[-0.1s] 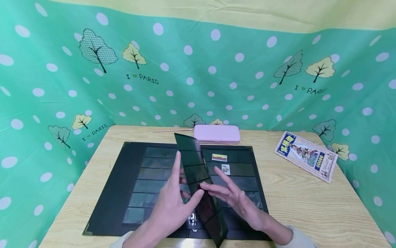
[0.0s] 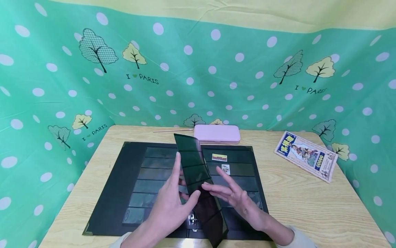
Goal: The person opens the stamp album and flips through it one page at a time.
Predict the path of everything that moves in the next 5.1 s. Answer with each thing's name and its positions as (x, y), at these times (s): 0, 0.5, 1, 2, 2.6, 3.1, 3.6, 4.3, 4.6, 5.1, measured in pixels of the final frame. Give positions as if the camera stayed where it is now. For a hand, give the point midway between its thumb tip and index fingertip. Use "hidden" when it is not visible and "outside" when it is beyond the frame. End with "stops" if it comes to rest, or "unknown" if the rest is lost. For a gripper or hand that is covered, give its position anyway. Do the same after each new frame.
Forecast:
black album page with three stamps: (198, 185) (186, 184) (171, 181) (170, 182) (166, 178) (161, 181) (163, 184) stops
left hand: (187, 172) (166, 168) (143, 164) (141, 161) (138, 152) (131, 162) (136, 173) (139, 173) stops
right hand: (228, 177) (241, 167) (245, 162) (235, 177) (236, 177) unknown

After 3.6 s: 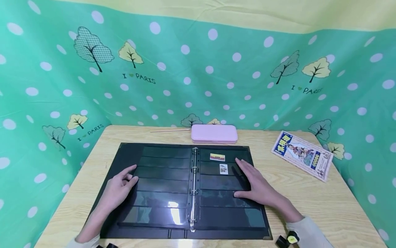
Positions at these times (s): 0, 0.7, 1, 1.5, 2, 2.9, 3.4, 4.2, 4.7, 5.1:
black album page with yellow and white stamps: (229, 186) (229, 186) (229, 186) (229, 186) (229, 186) (229, 186) (229, 185) (228, 180) (222, 180) (219, 179)
left hand: (133, 173) (136, 174) (136, 174) (136, 175) (136, 174) (135, 175) (136, 175) (136, 175) (139, 176) (146, 172)
right hand: (233, 177) (234, 172) (237, 169) (243, 161) (242, 162) (240, 163) (243, 161) (258, 152) (244, 160) (242, 162)

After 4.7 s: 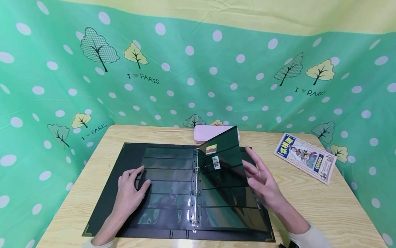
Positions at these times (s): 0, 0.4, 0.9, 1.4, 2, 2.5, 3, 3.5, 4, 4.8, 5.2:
black album page with yellow and white stamps: (225, 180) (222, 180) (214, 182) (207, 185) (182, 178) (175, 179) (171, 182) (170, 180) (162, 180) (162, 182) (165, 184)
left hand: (142, 175) (149, 172) (192, 176) (208, 177) (166, 156) (158, 166) (150, 171) (146, 167) (136, 164) (136, 175) (137, 176)
right hand: (247, 161) (245, 163) (227, 171) (223, 174) (230, 168) (246, 163) (247, 164) (237, 176) stops

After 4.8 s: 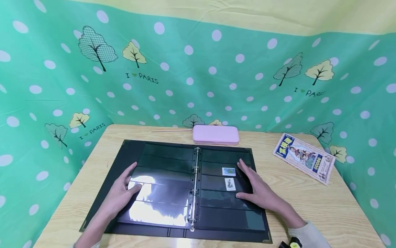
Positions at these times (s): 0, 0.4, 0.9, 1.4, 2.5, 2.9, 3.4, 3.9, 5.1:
black album page with blue and white stamps: (230, 188) (230, 188) (230, 188) (230, 188) (230, 188) (230, 188) (230, 186) (231, 186) (215, 187)
left hand: (135, 175) (136, 176) (138, 177) (141, 179) (141, 179) (141, 180) (140, 179) (140, 179) (176, 178)

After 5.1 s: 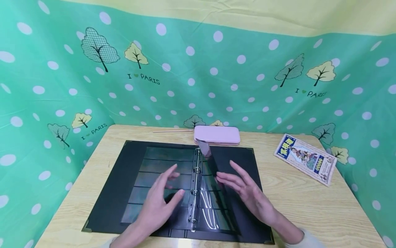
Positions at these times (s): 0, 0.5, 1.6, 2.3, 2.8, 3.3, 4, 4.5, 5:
black album page with blue and white stamps: (216, 187) (204, 189) (176, 181) (174, 179) (173, 178) (167, 177) (162, 182) (164, 185) (165, 185)
left hand: (177, 178) (188, 172) (152, 163) (148, 162) (149, 154) (141, 150) (133, 164) (136, 172) (138, 174)
right hand: (240, 171) (227, 172) (245, 165) (239, 178) (235, 185) stops

